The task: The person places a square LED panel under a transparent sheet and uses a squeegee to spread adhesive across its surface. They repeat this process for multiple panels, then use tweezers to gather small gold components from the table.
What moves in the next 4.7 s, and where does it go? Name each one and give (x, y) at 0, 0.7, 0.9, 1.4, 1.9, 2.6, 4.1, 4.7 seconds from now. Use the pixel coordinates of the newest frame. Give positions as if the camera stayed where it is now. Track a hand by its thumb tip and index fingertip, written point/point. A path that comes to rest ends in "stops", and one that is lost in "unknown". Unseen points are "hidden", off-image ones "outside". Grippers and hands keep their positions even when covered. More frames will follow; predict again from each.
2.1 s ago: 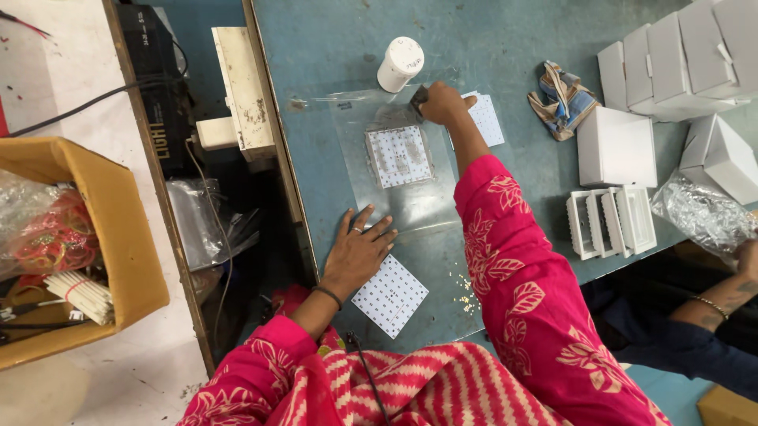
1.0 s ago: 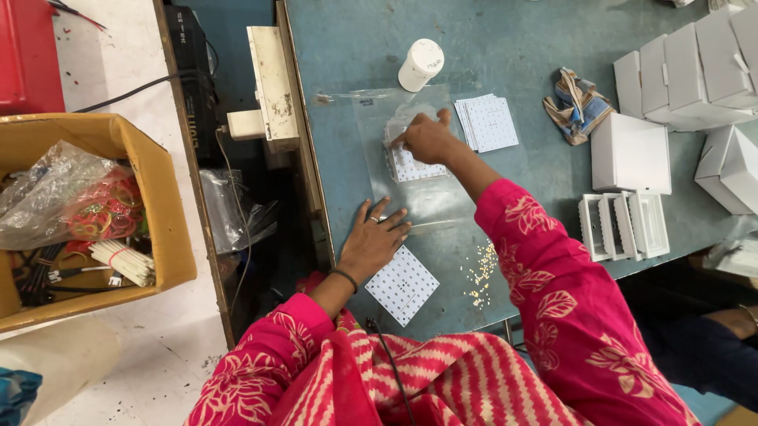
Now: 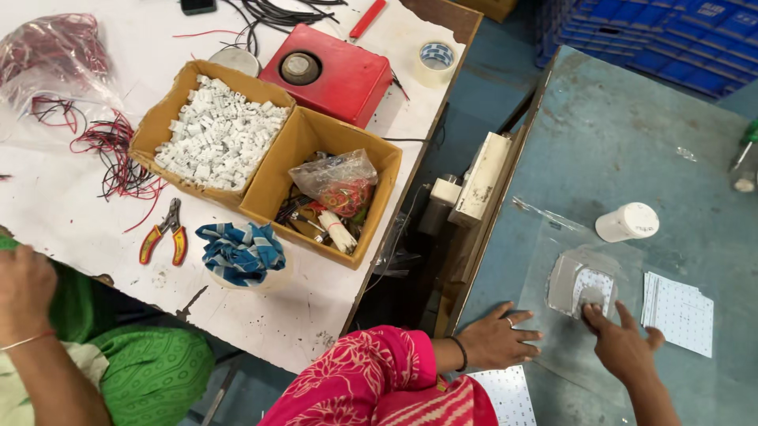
dark metal squeegee: (591, 309) (632, 294) (633, 273) (627, 321) (637, 301) (605, 327) (600, 274) (607, 318)
transparent stencil sheet: (577, 310) (585, 302) stops
left hand: (524, 362)/(535, 353) (533, 365)/(545, 356) (538, 367)/(548, 357) stops
right hand: (606, 336)/(586, 310) (637, 305)/(627, 295) (642, 285)/(631, 273) (645, 335)/(626, 321) (652, 317)/(631, 303) (624, 347)/(610, 322) (613, 285)/(592, 275) (621, 327)/(597, 312)

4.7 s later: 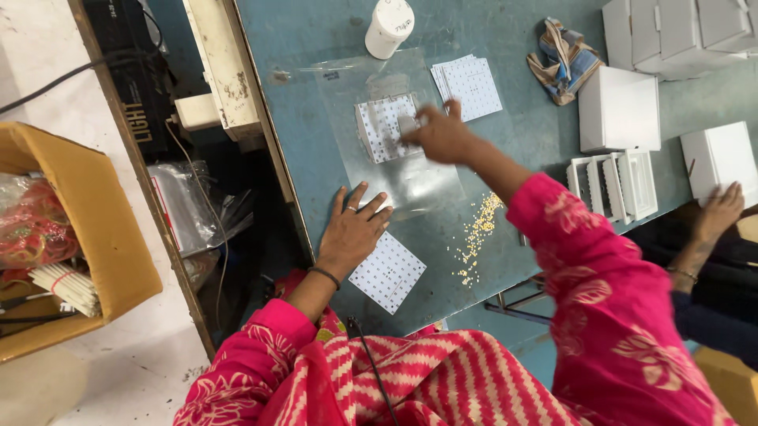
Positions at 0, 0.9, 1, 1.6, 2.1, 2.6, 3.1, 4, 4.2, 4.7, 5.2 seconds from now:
dark metal squeegee: (410, 137) (415, 90) (414, 98) (405, 71) (410, 96) (424, 142) (397, 89) (389, 90) (401, 120) (411, 89) (436, 110)
right hand: (422, 138)/(400, 137) (432, 95)/(408, 92) (433, 105)/(411, 103) (412, 83)/(393, 74) (419, 101)/(401, 103) (442, 136)/(420, 138) (414, 97)/(394, 95) (409, 94)/(386, 97) (411, 117)/(397, 124) (427, 95)/(405, 97) (432, 118)/(422, 110)

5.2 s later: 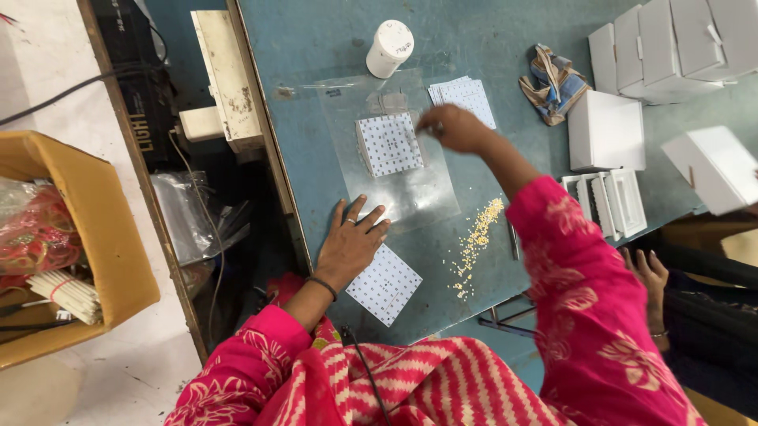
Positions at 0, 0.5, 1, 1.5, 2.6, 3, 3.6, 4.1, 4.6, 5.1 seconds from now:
dark metal squeegee: (430, 129) (401, 68) stops
transparent stencil sheet: (390, 151) (388, 150) (399, 140) (397, 106) (396, 118) (385, 125) (362, 141) (382, 167) stops
square white LED panel: (391, 144) (391, 144) (391, 144) (389, 148) (449, 170) (450, 163) stops
left hand: (381, 239)/(386, 220) (382, 237)/(387, 221) (398, 208)/(404, 192) (409, 139)/(421, 124) (403, 165)/(408, 153) (385, 193)/(391, 178) (365, 237)/(371, 225) (344, 231)/(337, 205) (329, 242)/(333, 228) (328, 229)/(330, 218)
right hand: (427, 135)/(417, 128) (415, 85)/(436, 20) (457, 224)/(458, 214) (327, 139)/(332, 107) (430, 184)/(420, 159) (442, 185)/(431, 155) (516, 232)/(544, 216) (423, 260)/(415, 252) (408, 315)/(393, 307) (486, 236)/(498, 228)

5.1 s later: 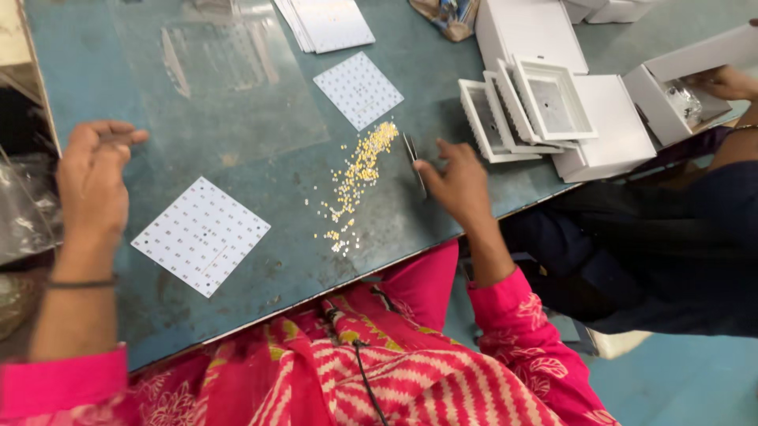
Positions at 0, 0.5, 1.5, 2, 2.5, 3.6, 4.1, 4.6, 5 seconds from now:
metal tweezers: (415, 163) (417, 133) (439, 131) (411, 128) (395, 140) (382, 144) (373, 144) (368, 145) (374, 155)
left hand: (118, 151)/(127, 137) (102, 169)/(107, 151) (118, 159)/(130, 148) (119, 161)/(133, 152) (120, 160)/(134, 153) (122, 161)/(135, 154) (124, 161)/(138, 156) stops
right hand: (418, 168)/(435, 153) (422, 140)/(422, 131) (447, 146)/(451, 138) (419, 140)/(419, 130) (407, 150)/(405, 141) (394, 160)/(392, 150) (383, 156)/(380, 146) stops

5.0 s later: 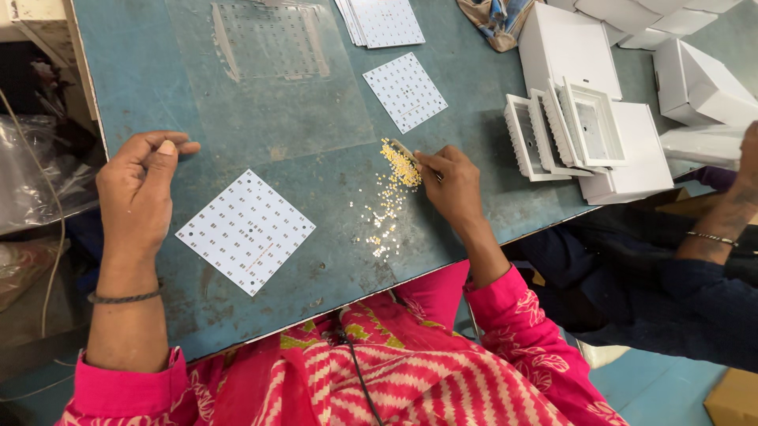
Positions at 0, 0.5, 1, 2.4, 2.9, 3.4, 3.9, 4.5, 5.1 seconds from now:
metal tweezers: (411, 157) (400, 139) (360, 263) (387, 167) (401, 173) (403, 152) (429, 165) (427, 185) (390, 173)
pile of small gold components: (400, 169) (388, 176) (388, 176) (383, 174) (392, 154) (374, 158) stops
left hand: (169, 144)/(183, 140) (167, 145)/(182, 142) (172, 151)/(187, 147) (158, 138)/(167, 135) (78, 179)/(83, 156) (57, 309)/(75, 265) (83, 141)/(87, 136) (97, 24)/(157, 61) (134, 64)/(164, 88)
right hand: (420, 161)/(418, 150) (411, 153)/(408, 143) (382, 270)/(379, 264) (391, 181)/(393, 167) (407, 180)/(406, 168) (407, 170)/(409, 151) (424, 180)/(418, 166) (435, 168)/(421, 186) (396, 172)/(378, 177)

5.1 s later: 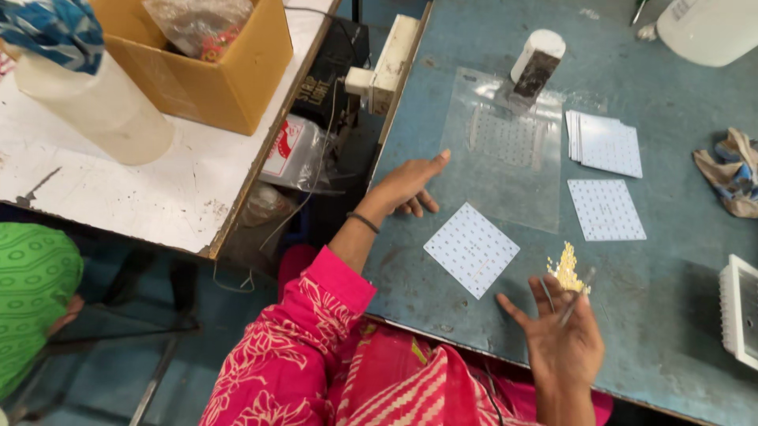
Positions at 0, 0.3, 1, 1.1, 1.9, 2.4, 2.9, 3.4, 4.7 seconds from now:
square white LED panel: (471, 250) (477, 257) (498, 299) stops
metal tweezers: (576, 298) (637, 327) (618, 377) (653, 377) outside (611, 357) (623, 415) (592, 404) (583, 418)
pile of small gold components: (567, 271) (567, 271) (567, 271) (567, 271) (567, 271) (587, 313) (587, 323) stops
left hand: (445, 155)/(437, 170) (535, 285)/(516, 279) outside outside outside outside outside outside outside
right hand: (582, 301)/(564, 296) (655, 320)/(630, 317) (617, 374)/(621, 362) (647, 378)/(660, 369) outside/(665, 415) (633, 334)/(594, 369) (616, 402)/(611, 397) (597, 393)/(572, 391) (561, 404)/(573, 401)

